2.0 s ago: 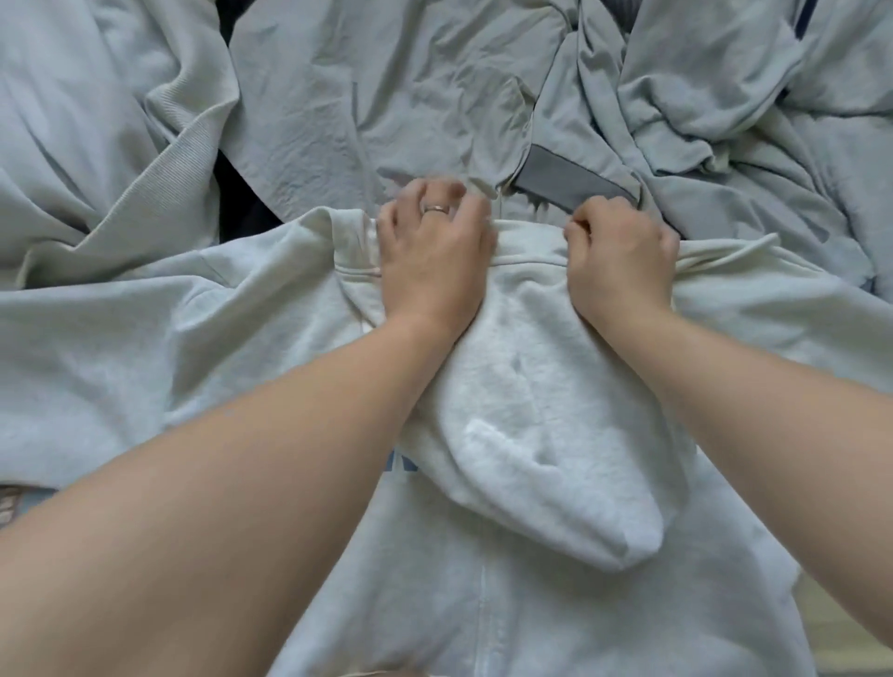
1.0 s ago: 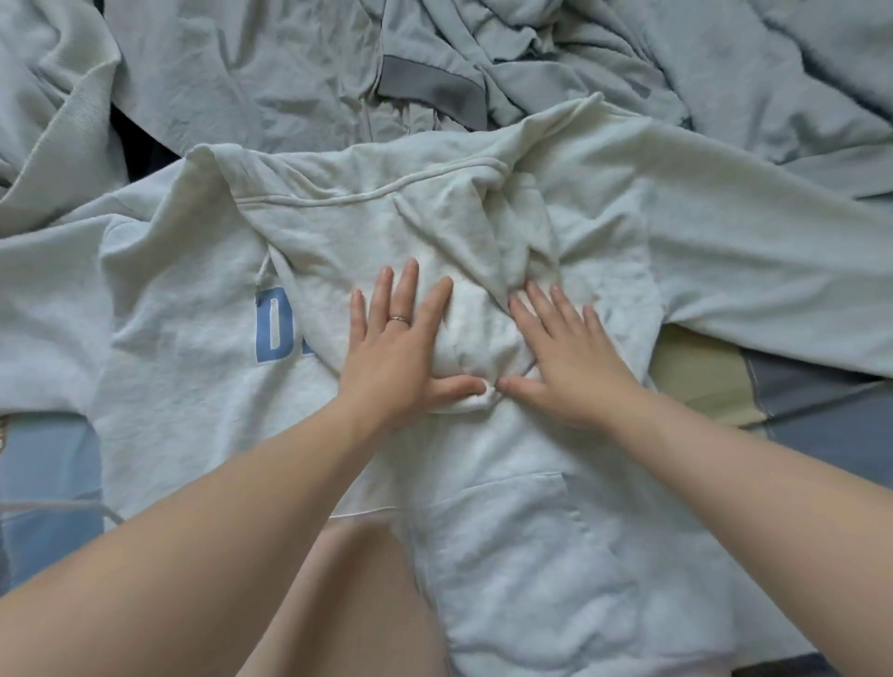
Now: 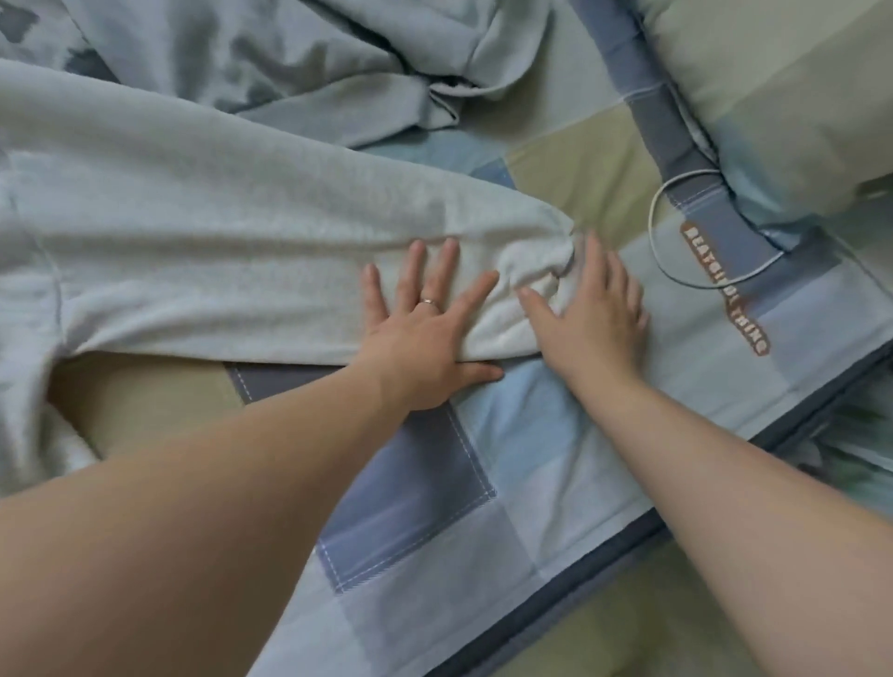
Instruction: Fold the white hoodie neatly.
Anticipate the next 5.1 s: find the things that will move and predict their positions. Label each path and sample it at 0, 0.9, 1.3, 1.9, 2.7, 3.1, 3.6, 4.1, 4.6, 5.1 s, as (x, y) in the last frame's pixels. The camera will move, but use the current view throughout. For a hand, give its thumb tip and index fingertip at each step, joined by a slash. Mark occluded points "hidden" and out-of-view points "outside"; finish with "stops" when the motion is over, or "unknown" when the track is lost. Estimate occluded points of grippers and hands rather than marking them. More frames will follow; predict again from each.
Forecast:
white hoodie: (154, 237) outside outside outside hidden outside outside outside outside outside
left hand: (501, 365)/(490, 265) (311, 250)/(342, 247) outside unknown
right hand: (526, 287)/(595, 230) (485, 206)/(391, 210) outside unknown

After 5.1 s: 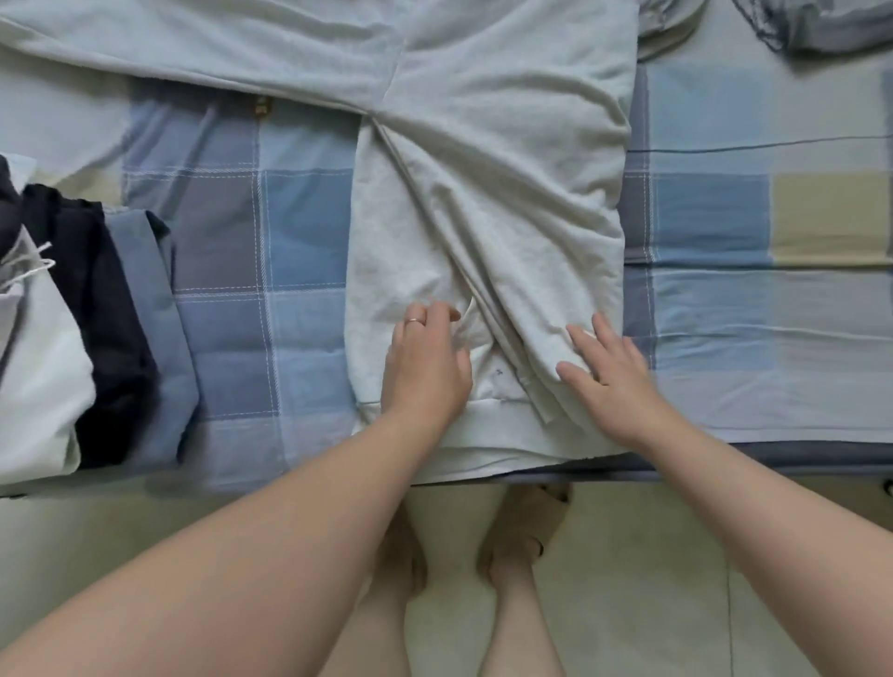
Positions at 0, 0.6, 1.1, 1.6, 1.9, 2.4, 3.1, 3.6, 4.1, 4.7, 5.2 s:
white hoodie: (488, 195) (497, 238) (490, 204) (481, 218) (477, 223) (475, 238) (486, 220) (448, 101) (304, 8) outside (507, 108)
left hand: (462, 346)/(456, 319) (509, 382)/(502, 388) (365, 390)/(363, 410) (366, 366)/(363, 381) (360, 371)/(339, 390) (374, 407)/(362, 420) (419, 304)/(402, 244) (160, 86)/(120, 47) outside outside outside
right hand: (560, 364)/(566, 326) (573, 409)/(581, 359) (541, 438)/(535, 385) (522, 426)/(513, 369) (526, 413)/(545, 352) (546, 396)/(562, 394) (552, 307)/(580, 234) (325, 113)/(360, 62) (176, 73)/(190, 18) outside outside

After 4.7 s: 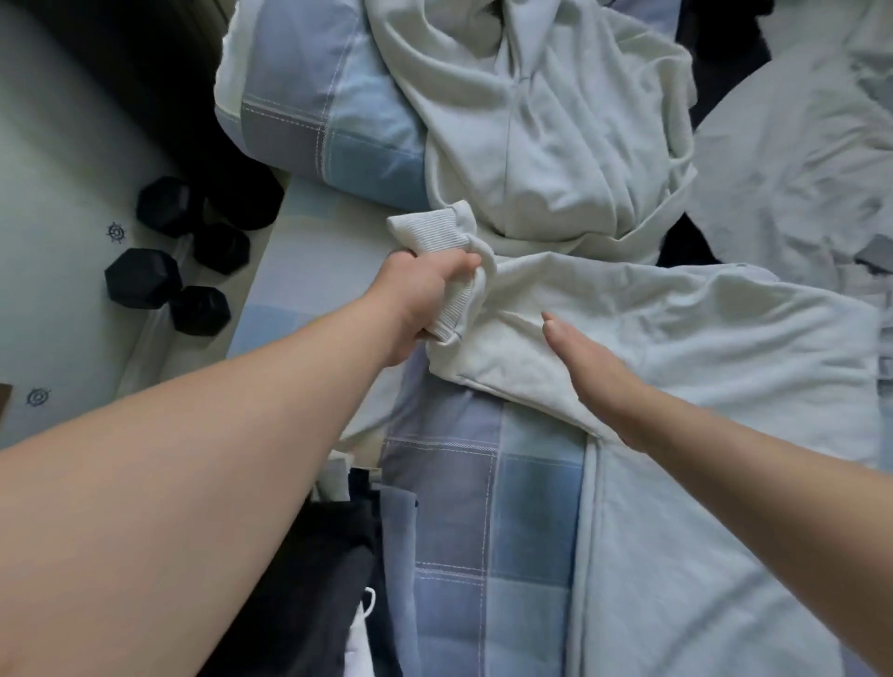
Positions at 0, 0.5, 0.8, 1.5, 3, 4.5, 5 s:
white hoodie: (712, 405) (876, 572) outside (792, 527) (733, 550) outside outside
left hand: (476, 263)/(465, 259) outside outside (776, 359)/(748, 315) (706, 593)/(693, 531) outside outside
right hand: (545, 320)/(542, 307) outside outside (836, 387)/(842, 334) (745, 625)/(757, 568) outside outside

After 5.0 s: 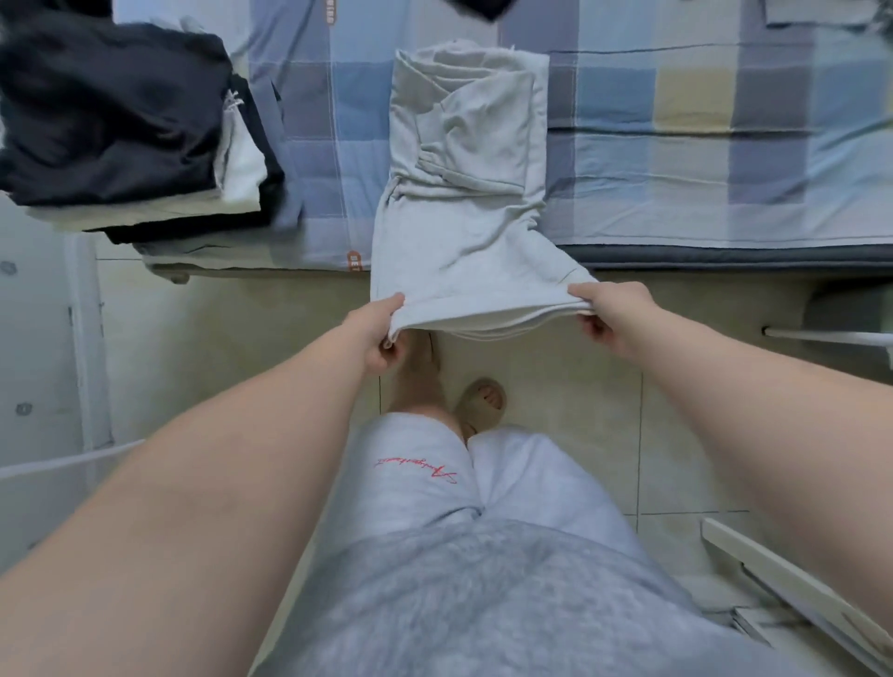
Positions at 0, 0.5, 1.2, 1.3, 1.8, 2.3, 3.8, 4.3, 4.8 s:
white hoodie: (467, 195) (468, 65) (472, 123) (472, 126) (473, 124) (444, 112) (352, 131) (354, 123) (359, 133)
left hand: (406, 299)/(403, 311) (396, 35)/(398, 26) (457, 97)/(444, 63) (455, 100)/(441, 66) (430, 107)/(389, 106) (372, 108)/(365, 120) (321, 202)/(320, 214) (347, 113)/(335, 92) (352, 125)/(336, 98)
right hand: (563, 291)/(576, 291) (577, 64)/(575, 48) (503, 97)/(523, 65) (504, 99)/(525, 69) (513, 117)/(524, 134) (485, 111)/(483, 116) (393, 121)/(403, 120) (362, 103)/(344, 61) (362, 113)/(353, 75)

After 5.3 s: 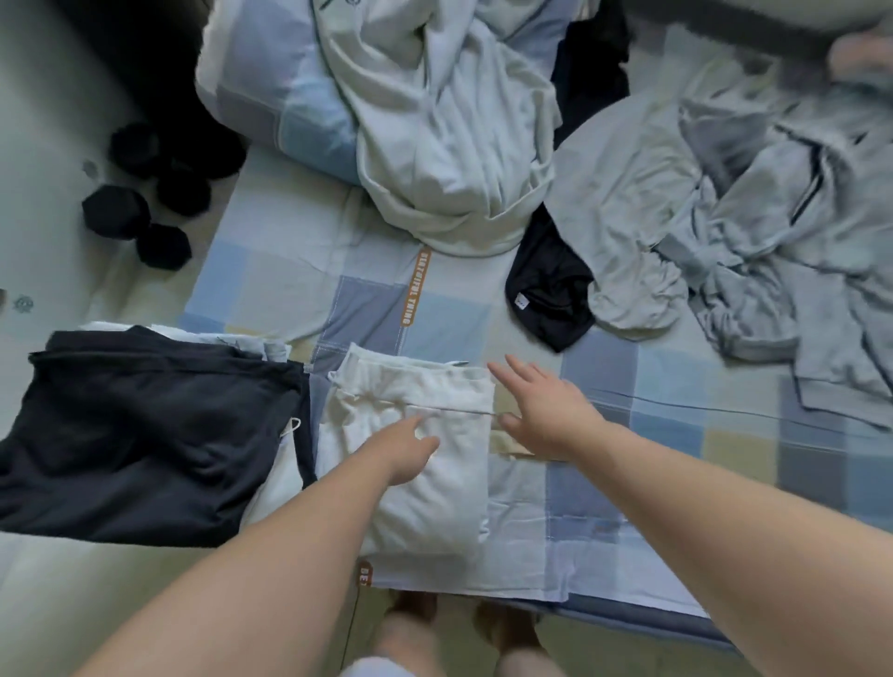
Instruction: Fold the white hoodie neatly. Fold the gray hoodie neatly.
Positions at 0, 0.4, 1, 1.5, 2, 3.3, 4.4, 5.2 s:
gray hoodie: (830, 237) (830, 237) (830, 237) (830, 237) (830, 237) (856, 338) outside (803, 432)
left hand: (435, 436)/(424, 411) (673, 411)/(631, 358) outside outside (844, 376)/(837, 359) outside unknown
right hand: (498, 412)/(489, 357) (827, 440)/(825, 349) outside outside outside outside outside outside

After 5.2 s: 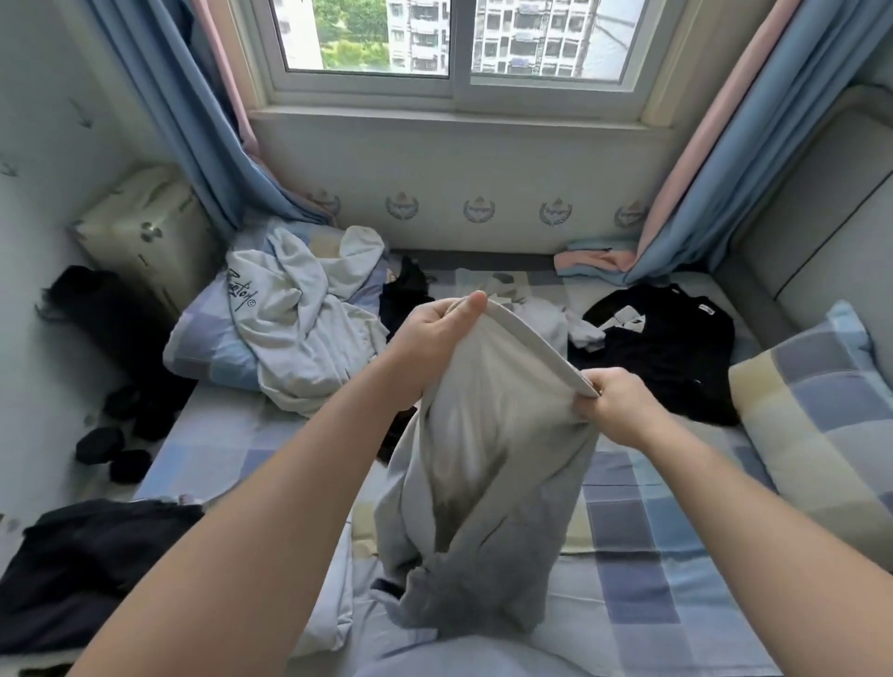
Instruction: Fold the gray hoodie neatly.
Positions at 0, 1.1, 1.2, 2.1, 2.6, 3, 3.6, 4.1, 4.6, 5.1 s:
gray hoodie: (481, 468) (673, 492) (665, 493) (707, 501) (698, 483) (690, 475) (704, 471) (564, 365) (625, 376) (553, 370)
left hand: (484, 293)/(488, 333) (759, 336)/(772, 369) (739, 305)/(752, 335) (749, 445)/(739, 440) (781, 360)/(768, 390) (762, 365)/(728, 369) (778, 300)/(727, 314) (767, 43)/(713, 80) (651, 239)/(590, 179) (570, 194)/(529, 215)
right hand: (579, 406)/(577, 411) (779, 403)/(780, 411) (780, 422)/(779, 430) (813, 362)/(802, 370) (772, 437)/(748, 377) (774, 398)/(757, 415) (771, 368)/(769, 355) (674, 318)/(663, 346) (663, 141)/(642, 209) (598, 113)/(585, 164)

